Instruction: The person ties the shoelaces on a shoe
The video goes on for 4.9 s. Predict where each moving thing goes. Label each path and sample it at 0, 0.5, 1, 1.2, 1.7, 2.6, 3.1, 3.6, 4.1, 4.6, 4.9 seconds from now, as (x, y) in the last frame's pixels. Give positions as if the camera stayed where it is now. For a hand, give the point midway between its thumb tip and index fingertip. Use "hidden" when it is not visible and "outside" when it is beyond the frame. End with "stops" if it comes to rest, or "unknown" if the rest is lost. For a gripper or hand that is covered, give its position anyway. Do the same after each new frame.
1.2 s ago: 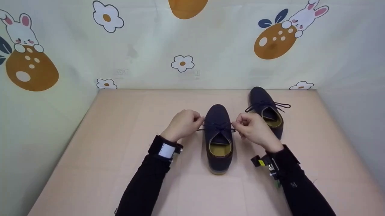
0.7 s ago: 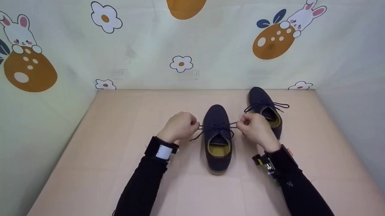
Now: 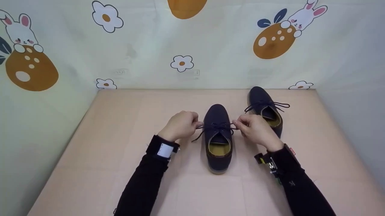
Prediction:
left hand: (196, 127) (193, 130) (196, 133) (195, 131) (191, 131) (189, 131) (189, 128) (189, 132) (190, 127) (188, 128) (200, 143)
right hand: (235, 128) (241, 130) (238, 128) (239, 130) (242, 134) (241, 135) (244, 128) (244, 136) (247, 126) (245, 129) (234, 139)

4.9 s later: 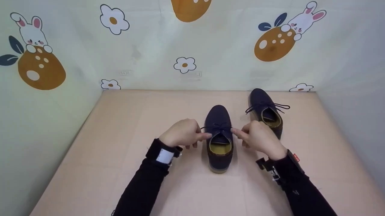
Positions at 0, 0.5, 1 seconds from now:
navy shoe with yellow lining: (219, 139) (218, 137) (210, 111)
navy shoelace: (219, 128) (218, 127) (210, 102)
left hand: (202, 142) (206, 145) (200, 119)
right hand: (235, 138) (225, 144) (215, 116)

